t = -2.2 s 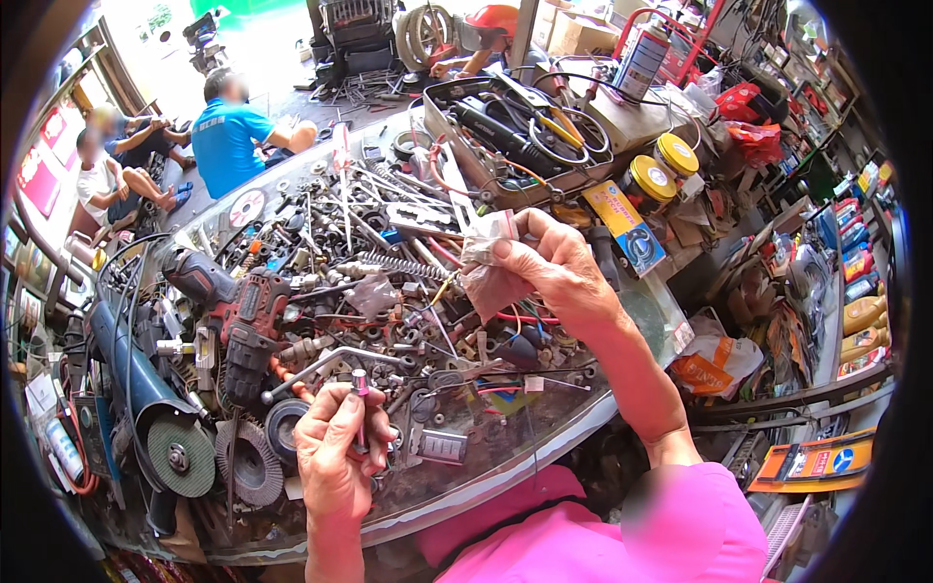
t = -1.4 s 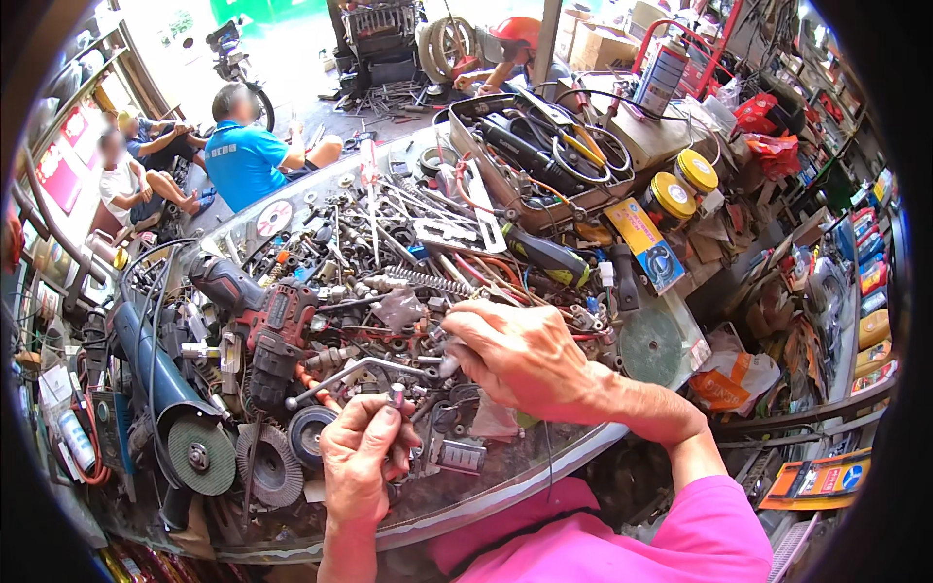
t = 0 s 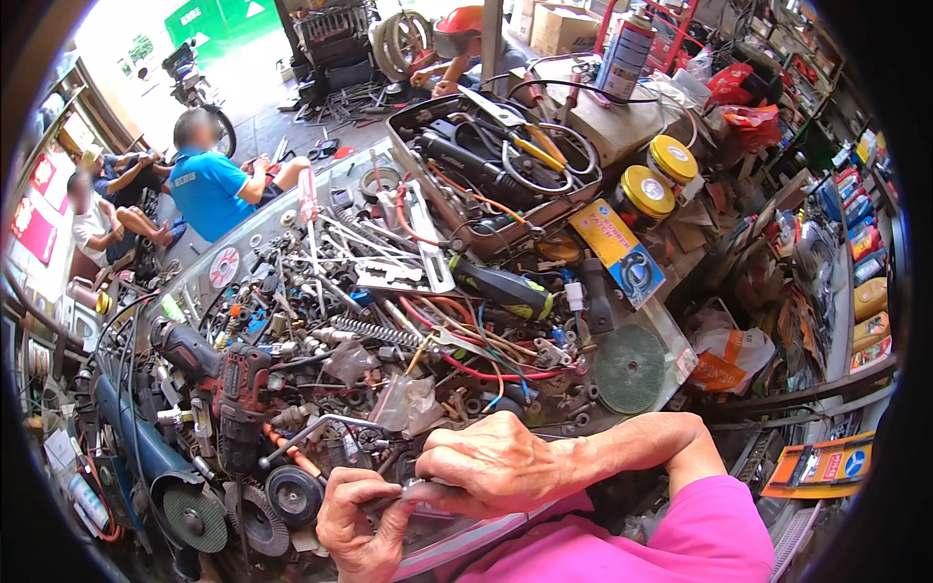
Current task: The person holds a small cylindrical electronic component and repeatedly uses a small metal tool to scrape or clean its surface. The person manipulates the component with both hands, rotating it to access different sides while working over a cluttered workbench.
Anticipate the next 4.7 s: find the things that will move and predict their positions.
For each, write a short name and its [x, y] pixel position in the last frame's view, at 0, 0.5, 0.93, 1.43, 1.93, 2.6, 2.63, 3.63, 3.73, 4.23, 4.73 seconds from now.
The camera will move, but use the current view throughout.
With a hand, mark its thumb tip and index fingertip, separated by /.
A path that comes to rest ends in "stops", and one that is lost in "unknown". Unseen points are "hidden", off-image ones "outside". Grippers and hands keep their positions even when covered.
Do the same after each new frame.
small metal cylinder component: [394, 494] [408, 501] [421, 496] [417, 488] stops
small thin metal tool: hidden [423, 492] [437, 487] [436, 473] [436, 467] stops
left hand: [409, 494]/[398, 480] [436, 509]/[404, 491] [425, 499]/[418, 483] [419, 500]/[409, 480] [415, 502]/[412, 485] [412, 494]/[407, 479] [415, 495]/[411, 483] [410, 487]/[411, 466] [427, 495]/[418, 477] [421, 488]/[411, 469] [423, 491]/[419, 468]
right hand: [420, 499]/[430, 474] [431, 509]/[428, 483] [440, 507]/[427, 482] [435, 490]/[425, 465] [435, 488]/[426, 462] [438, 484]/[431, 461] stops

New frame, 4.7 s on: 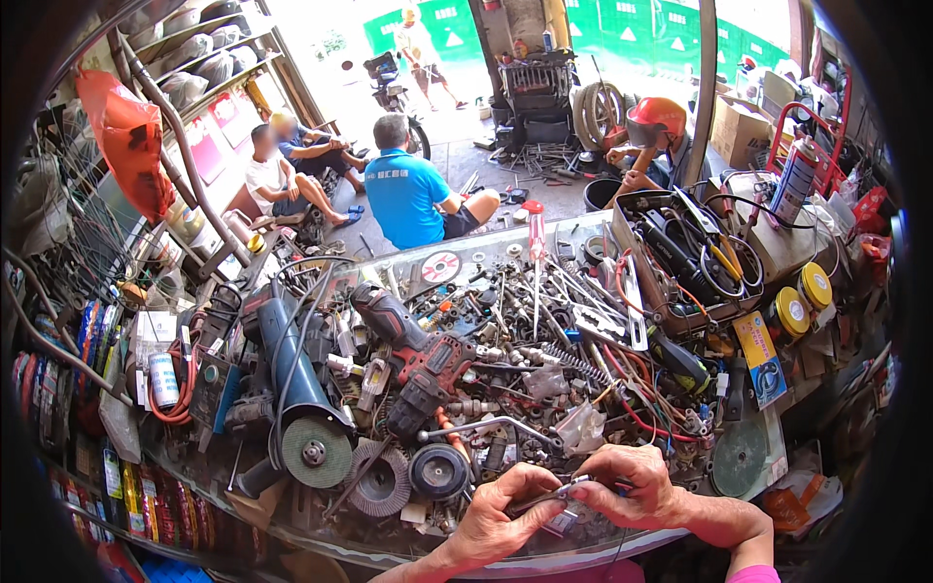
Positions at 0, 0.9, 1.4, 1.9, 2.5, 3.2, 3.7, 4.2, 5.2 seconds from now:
small metal cylinder component: [558, 493] [558, 495] [558, 494] [561, 488] [562, 485] [544, 466] [549, 477] [555, 490] [557, 491]
small thin metal tool: [580, 480] [581, 482] [580, 482] [583, 477] [584, 473] [583, 448] [578, 467] [572, 486] [574, 486]
left hand: [557, 502]/[561, 483] [557, 507]/[559, 483] [558, 506]/[560, 487] [555, 497]/[560, 483] [550, 493]/[555, 485] [536, 475]/[545, 460] [545, 485]/[551, 477] [549, 492]/[559, 482] [554, 493]/[559, 482]
right hand: [572, 493]/[579, 474] [574, 496]/[581, 474] [573, 498]/[578, 478] [575, 493]/[583, 473] [576, 488]/[585, 469] [587, 464]/[583, 438] [577, 495]/[572, 473] [568, 501]/[569, 480] [567, 504]/[574, 475]

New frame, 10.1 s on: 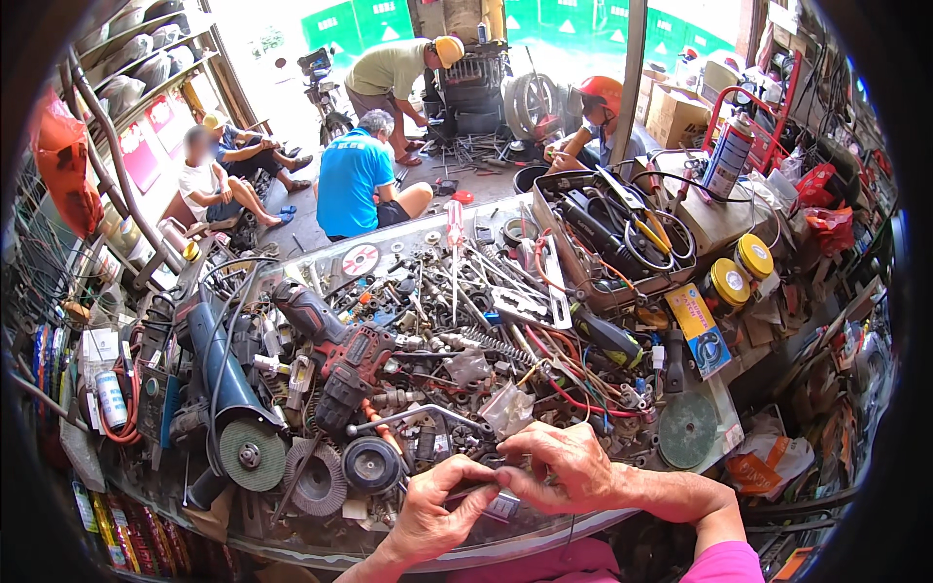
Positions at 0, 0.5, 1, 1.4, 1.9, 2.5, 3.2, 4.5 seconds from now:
small metal cylinder component: [490, 481] [488, 482] [502, 491] [510, 493] [496, 482] [487, 476] [495, 468] [497, 479]

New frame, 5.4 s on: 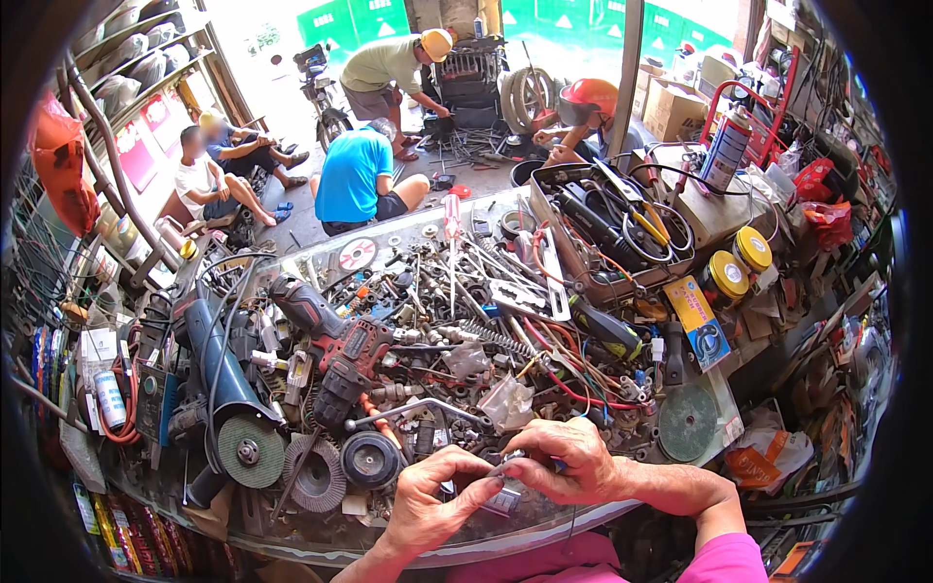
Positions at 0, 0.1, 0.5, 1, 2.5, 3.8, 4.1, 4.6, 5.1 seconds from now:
small metal cylinder component: [497, 471] [498, 469] [494, 475] [494, 475] [495, 461] [489, 453] [489, 449] [489, 449] [483, 455]
small thin metal tool: [515, 455] [514, 456] [510, 464] [511, 462] [514, 447] [517, 442] [518, 437] [517, 436] [513, 444]
left hand: [497, 484]/[496, 468] [498, 485]/[499, 470] [497, 486]/[492, 472] [496, 484]/[495, 469] [486, 468]/[490, 470] [469, 459]/[471, 459] [472, 463]/[468, 455] [466, 454]/[467, 453] [477, 461]/[471, 457]
right hand: [506, 471]/[509, 452] [505, 476]/[507, 455] [505, 482]/[505, 460] [507, 479]/[507, 459] [507, 462]/[510, 445] [515, 455]/[514, 437] [515, 454]/[513, 434] [516, 450]/[513, 433] [507, 465]/[506, 433]

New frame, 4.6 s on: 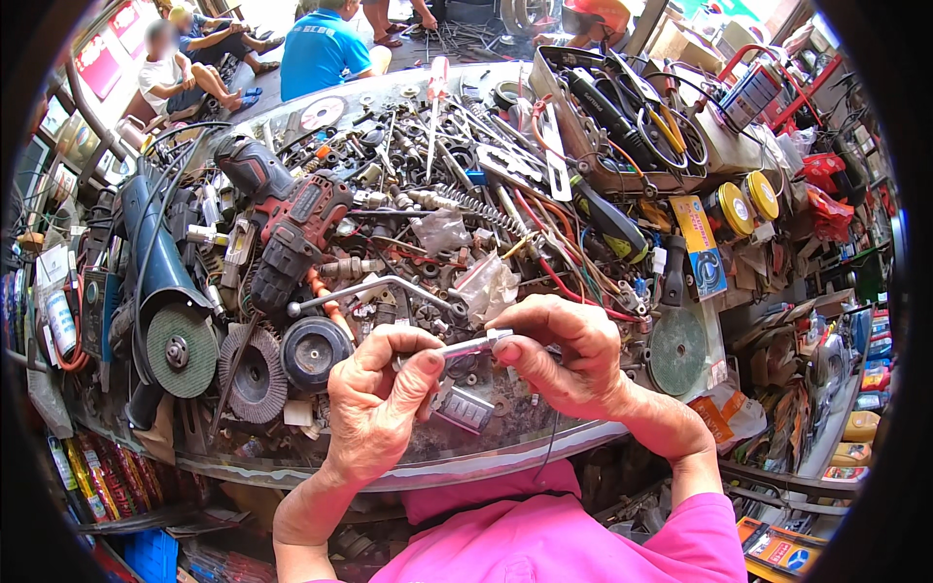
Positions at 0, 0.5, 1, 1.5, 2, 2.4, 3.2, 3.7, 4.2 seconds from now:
left hand: [436, 353]/[436, 351] [449, 364]/[440, 357] [422, 350]/[433, 371] [424, 355]/[434, 376] [438, 358]/[440, 384] [444, 356]/[444, 388] [433, 353]/[436, 374] [455, 374]/[445, 363] [453, 366]/[453, 367]
right hand: [498, 353]/[495, 330] [487, 371]/[488, 328] [487, 372]/[490, 319] [485, 385]/[493, 344] [485, 375]/[499, 355] [497, 351]/[498, 345] [485, 370]/[477, 327] [483, 365]/[483, 346] [484, 371]/[475, 337]

